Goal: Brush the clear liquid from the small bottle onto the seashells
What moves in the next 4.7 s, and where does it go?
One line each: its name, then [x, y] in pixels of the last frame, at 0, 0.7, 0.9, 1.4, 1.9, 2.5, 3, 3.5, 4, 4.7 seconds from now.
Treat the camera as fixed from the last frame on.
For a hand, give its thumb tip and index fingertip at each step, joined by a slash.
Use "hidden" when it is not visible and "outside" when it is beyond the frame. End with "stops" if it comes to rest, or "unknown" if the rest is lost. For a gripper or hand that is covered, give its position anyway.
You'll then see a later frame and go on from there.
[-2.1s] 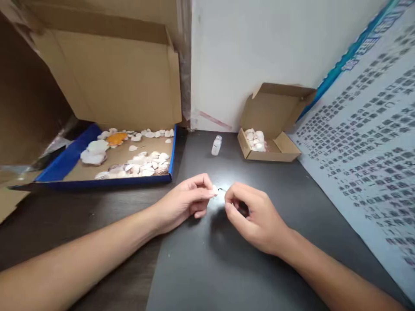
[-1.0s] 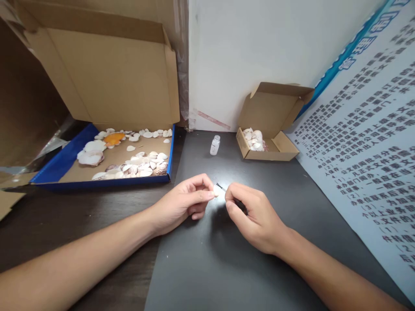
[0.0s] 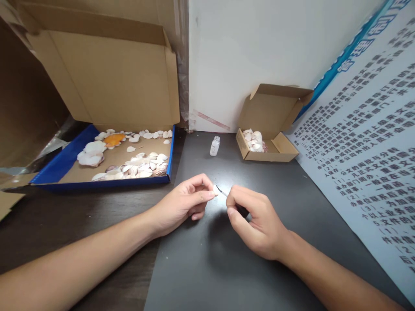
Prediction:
small brush with black cap handle: [233, 202] [234, 200] [233, 205] [233, 201] [233, 205] [234, 205] [233, 198] [232, 214] [231, 218] [232, 204]
right hand: [233, 210]/[241, 222] [233, 208]/[241, 219] [230, 213]/[238, 225] [231, 208]/[240, 221] [230, 214]/[239, 226] [230, 214]/[239, 226] [226, 204]/[234, 217] [228, 221]/[237, 232] [221, 221]/[243, 235] [225, 212]/[234, 222]

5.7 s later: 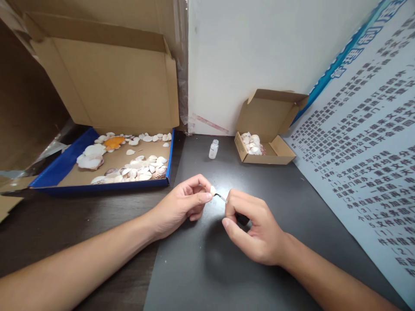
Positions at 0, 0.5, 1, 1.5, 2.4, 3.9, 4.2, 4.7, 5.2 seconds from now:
small white seashell: [213, 191] [213, 192] [211, 192] [211, 193] [214, 196] [216, 193] [216, 195] [217, 197] [219, 205]
left hand: [216, 194]/[208, 194] [216, 196]/[208, 196] [215, 194]/[208, 197] [216, 193]/[209, 198] [218, 196]/[211, 199] [218, 196]/[212, 198] [219, 199]/[213, 200] [216, 200]/[214, 204] [218, 207]/[216, 210]
right hand: [228, 221]/[239, 231] [226, 229]/[235, 235] [222, 216]/[237, 231] [219, 211]/[235, 226] [220, 222]/[240, 239] [222, 219]/[242, 234] [223, 217]/[242, 233] [224, 217]/[242, 233] [231, 209]/[250, 229]

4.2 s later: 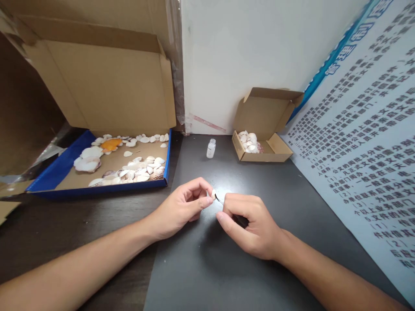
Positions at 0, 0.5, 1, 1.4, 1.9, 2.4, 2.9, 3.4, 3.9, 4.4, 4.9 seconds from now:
small white seashell: [213, 194] [215, 196] [217, 204] [217, 201] [217, 201] [216, 201] [215, 198] stops
left hand: [216, 198]/[211, 200] [214, 199]/[212, 204] [216, 205]/[214, 209] [215, 204]/[213, 208] [215, 204]/[214, 209] [219, 205]/[214, 206] [218, 202]/[211, 204] stops
right hand: [220, 215]/[239, 230] [221, 215]/[239, 230] [228, 208]/[247, 227] [223, 215]/[243, 231] [224, 215]/[244, 232] [223, 216]/[245, 233] [222, 217]/[241, 234] [222, 213]/[242, 232] [223, 211]/[241, 227] [222, 214]/[242, 230] [222, 214]/[241, 231]

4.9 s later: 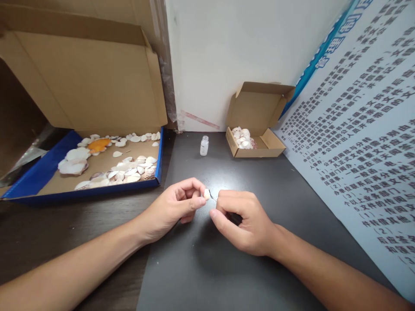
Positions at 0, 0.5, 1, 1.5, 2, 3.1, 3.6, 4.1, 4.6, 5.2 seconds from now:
small brush with black cap handle: [226, 209] [226, 210] [225, 208] [225, 210] [225, 209] [225, 202] [224, 204] [224, 203] [223, 206] [223, 198]
left hand: [210, 199]/[204, 199] [210, 197]/[204, 198] [209, 199]/[203, 199] [209, 197]/[202, 198] [209, 197]/[202, 198] [208, 195]/[203, 196] [209, 199]/[204, 200] [206, 191]/[203, 196] stops
right hand: [214, 212]/[233, 228] [213, 214]/[233, 228] [212, 212]/[231, 227] [213, 213]/[231, 229] [213, 213]/[231, 229] [215, 209]/[229, 221] [213, 210]/[226, 219] [213, 207]/[226, 220] [211, 211]/[223, 224] [213, 202]/[227, 215]

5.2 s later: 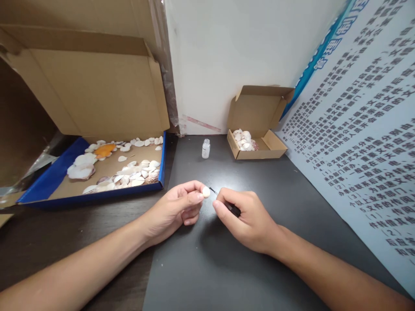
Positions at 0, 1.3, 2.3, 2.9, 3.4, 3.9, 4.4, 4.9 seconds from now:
small brush with black cap handle: [225, 200] [226, 199] [224, 201] [224, 206] [225, 209] stops
right hand: [215, 205]/[229, 217] [215, 202]/[228, 216] [214, 203]/[232, 217] [215, 208]/[233, 221] [214, 211]/[233, 225] [215, 210]/[235, 223] [215, 208]/[237, 223] [216, 211]/[240, 226]

